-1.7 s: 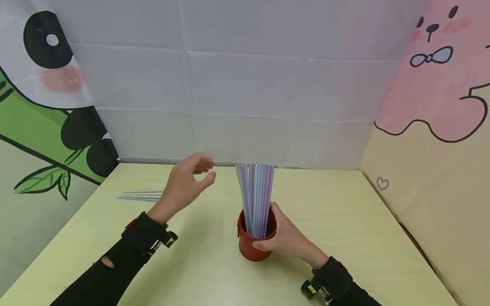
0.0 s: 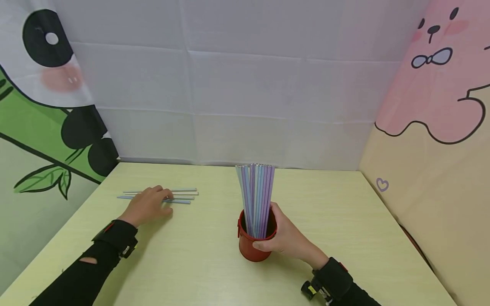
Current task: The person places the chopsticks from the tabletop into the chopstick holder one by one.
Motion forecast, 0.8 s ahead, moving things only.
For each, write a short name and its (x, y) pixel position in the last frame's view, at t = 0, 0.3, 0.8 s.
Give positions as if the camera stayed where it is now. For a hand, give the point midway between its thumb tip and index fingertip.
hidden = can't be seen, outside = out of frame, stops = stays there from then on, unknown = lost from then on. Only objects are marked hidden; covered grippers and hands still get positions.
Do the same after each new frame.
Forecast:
blue chopstick: (157, 200) (155, 205) (140, 222)
left hand: (165, 204) (162, 207) (158, 214)
right hand: (249, 222) (249, 222) (243, 230)

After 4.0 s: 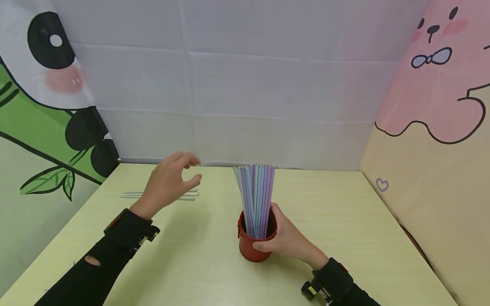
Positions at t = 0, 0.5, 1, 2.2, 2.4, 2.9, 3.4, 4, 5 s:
pale green chopstick: (157, 198) (157, 198) (156, 198) (164, 212) (171, 205) (199, 180) (220, 164) (239, 182) (233, 207)
left hand: (192, 170) (178, 184) (165, 200) (164, 210) (171, 201) (193, 175) (212, 158) (230, 170) (187, 150)

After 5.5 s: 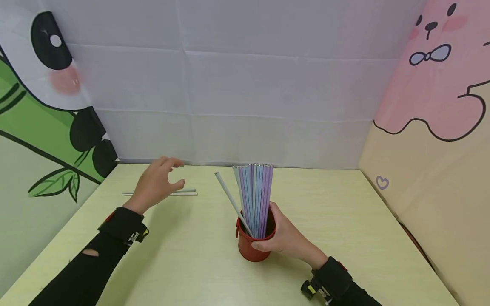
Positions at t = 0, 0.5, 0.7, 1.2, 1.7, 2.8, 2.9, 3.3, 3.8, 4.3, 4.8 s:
white chopstick: (160, 195) (161, 194) (161, 194) (164, 206) (175, 196) (219, 158) (225, 160) (241, 171) (270, 203) stops
left hand: (177, 174) (167, 197) (165, 198) (164, 205) (173, 194) (211, 155) (217, 157) (233, 165) (231, 167) (198, 152) (183, 162)

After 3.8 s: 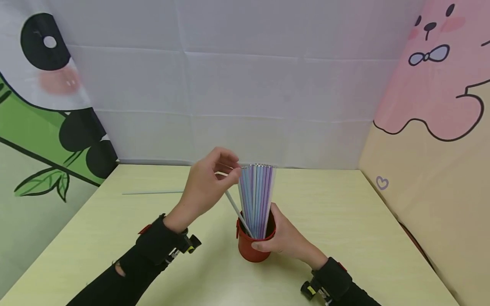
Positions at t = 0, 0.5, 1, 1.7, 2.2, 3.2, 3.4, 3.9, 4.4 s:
pale green chopstick: (159, 192) (159, 192) (159, 192) (159, 192) (158, 192) (163, 207) (165, 209) (174, 192) (193, 162)
left hand: (231, 166) (197, 151) (182, 162) (169, 186) (168, 195) (165, 203) (165, 204) (178, 185) (186, 155)

